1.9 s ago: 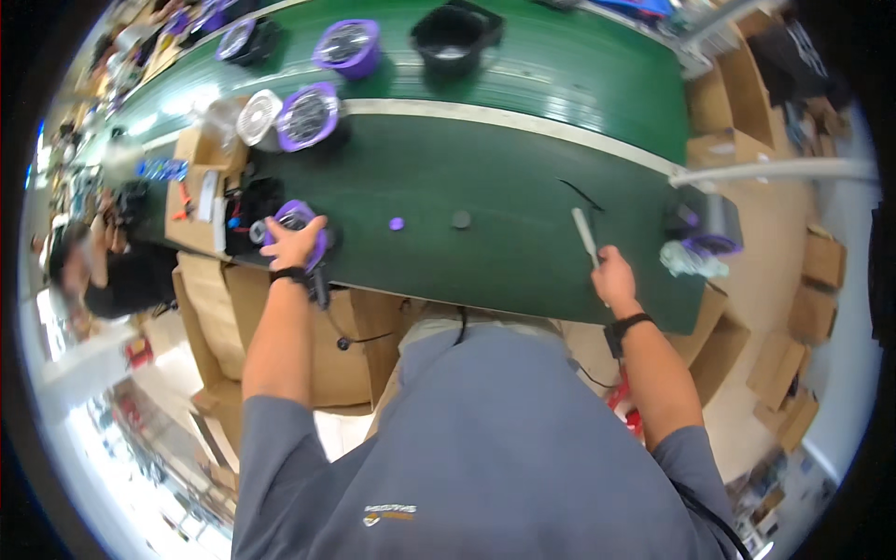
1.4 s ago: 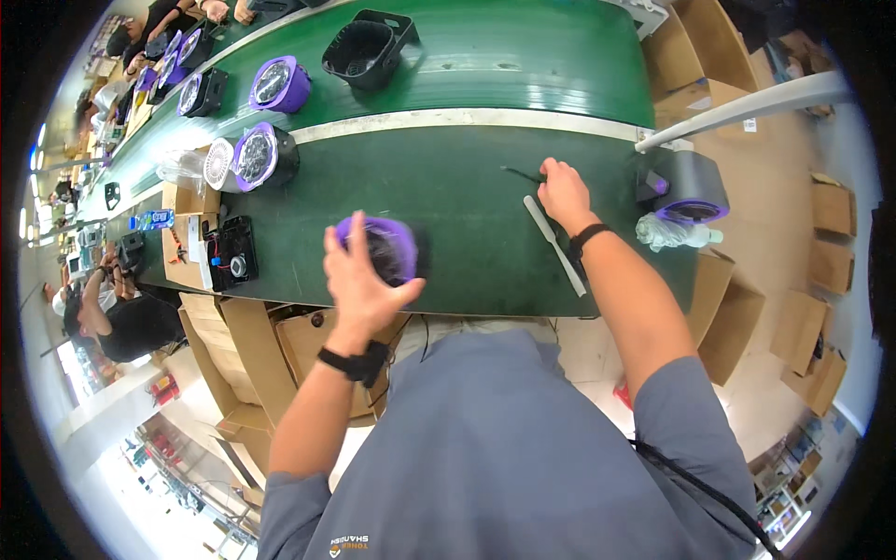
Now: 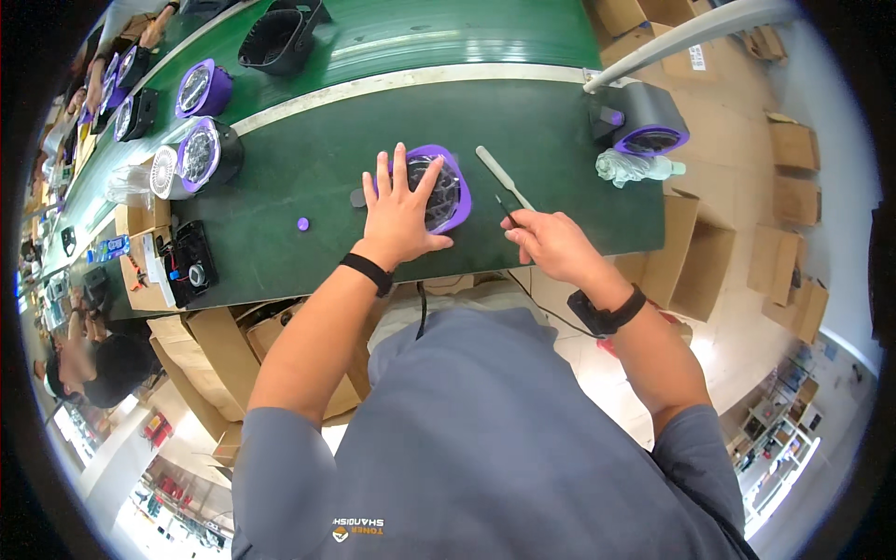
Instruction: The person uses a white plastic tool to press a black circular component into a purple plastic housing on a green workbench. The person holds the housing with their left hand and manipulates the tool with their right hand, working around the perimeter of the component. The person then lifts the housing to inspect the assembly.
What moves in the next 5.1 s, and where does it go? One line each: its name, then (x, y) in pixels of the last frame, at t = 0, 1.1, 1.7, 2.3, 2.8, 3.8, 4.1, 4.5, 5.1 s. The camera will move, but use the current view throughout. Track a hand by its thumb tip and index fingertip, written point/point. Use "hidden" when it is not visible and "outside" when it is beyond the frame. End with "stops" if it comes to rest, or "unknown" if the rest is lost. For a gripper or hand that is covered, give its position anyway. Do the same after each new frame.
purple and black speaker housing: (428, 189) (447, 176) stops
long thin black pry tool: (510, 216) (503, 200) (505, 191) (504, 188) (503, 187) (510, 188) (505, 186) (503, 185) (561, 166)
left hand: (440, 240)/(438, 158) (475, 221)/(464, 147) stops
right hand: (508, 229)/(510, 235) (514, 203)/(508, 204) (519, 201)/(508, 195) (520, 202)/(510, 194) (520, 199)/(509, 193) (519, 194)/(512, 191) (514, 192)/(509, 191) (516, 198)/(511, 193) (499, 196)/(501, 192)

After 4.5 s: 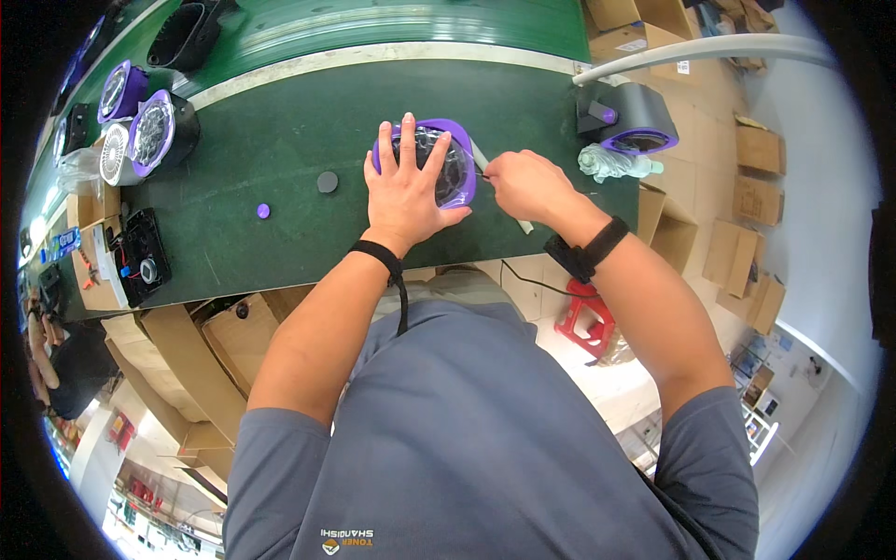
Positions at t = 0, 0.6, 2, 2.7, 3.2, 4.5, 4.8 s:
long thin black pry tool: (487, 175) (554, 160) (499, 179) (502, 177) (520, 199) (495, 175) (496, 175)
right hand: (500, 189)/(493, 183) (483, 187)/(484, 181) (504, 183)/(511, 187) (507, 189)/(514, 190) (527, 209)/(518, 212) (510, 187)/(507, 189) (506, 182)/(507, 187)

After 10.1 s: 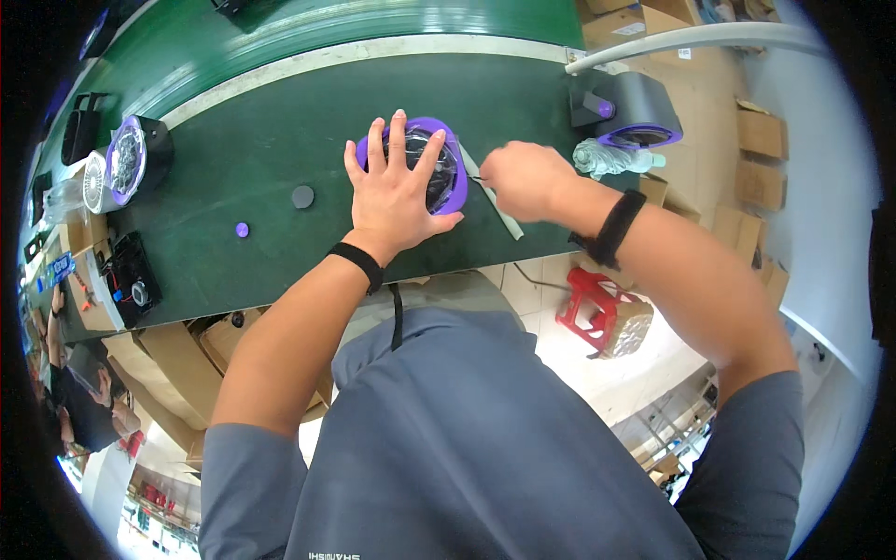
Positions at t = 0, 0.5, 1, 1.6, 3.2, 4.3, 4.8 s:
purple and black speaker housing: (416, 167) (417, 165) (424, 191) (448, 196) (437, 178) stops
long thin black pry tool: (480, 179) (488, 176) (593, 206) (593, 230) (499, 191) stops
left hand: (447, 215)/(443, 134) (453, 213)/(441, 131) (419, 206)/(372, 133) (505, 260)/(505, 270) (460, 225)/(465, 149) stops
right hand: (490, 192)/(497, 193) (500, 183)/(497, 186) (604, 171)/(596, 163) (613, 190)/(606, 183) (502, 195)/(499, 194) stops

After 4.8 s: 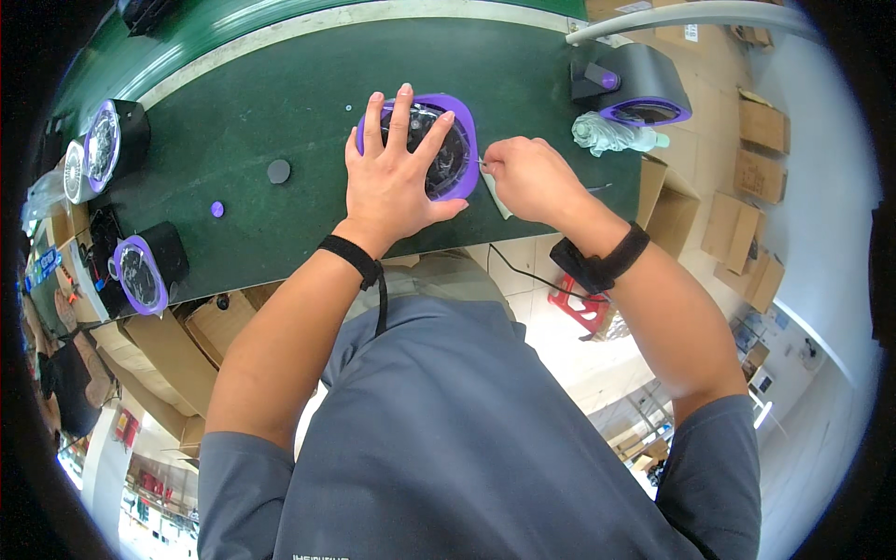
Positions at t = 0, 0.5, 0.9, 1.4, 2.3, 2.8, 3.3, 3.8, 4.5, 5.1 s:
long thin black pry tool: (487, 162) (489, 161) (488, 161) (487, 162) (579, 151) (499, 165) (501, 156) (503, 161) (485, 179) (501, 171)
right hand: (494, 167)/(491, 169) (498, 165)/(494, 166) (498, 164)/(495, 166) (498, 165)/(485, 161) (490, 171)/(493, 168) (501, 171)/(509, 175) (509, 170)/(514, 172) (505, 173)/(506, 176) (483, 185)/(489, 188) (497, 172)/(503, 176)

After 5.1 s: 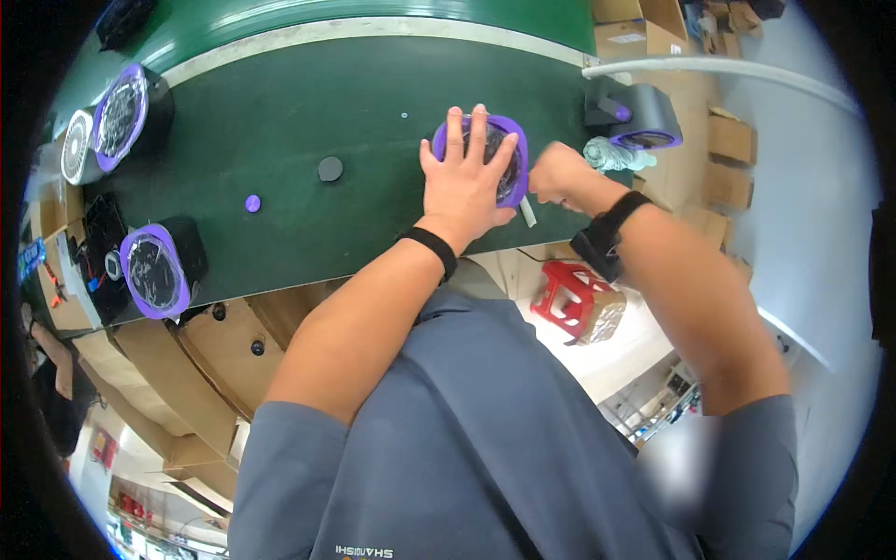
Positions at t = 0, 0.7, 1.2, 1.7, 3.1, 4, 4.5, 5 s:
purple and black speaker housing: (482, 161) (478, 161) (461, 164) (470, 157) (476, 155) (476, 155) (473, 155) hidden
white flat pry tool: (526, 209) (526, 209) (514, 191) (617, 191) (584, 169) (577, 159) (565, 166) (569, 162)
long thin black pry tool: (533, 185) (585, 205) stops
left hand: (501, 211)/(515, 138) (496, 212)/(513, 138) (494, 207)/(525, 184) (494, 203)/(496, 133) stops
right hand: (529, 185)/(532, 189) (566, 242)/(565, 232) (525, 222)/(531, 205) (648, 212)/(640, 214) (627, 187)/(622, 187) (608, 174)/(606, 169) (603, 194)/(603, 192) (597, 185)/(605, 186)

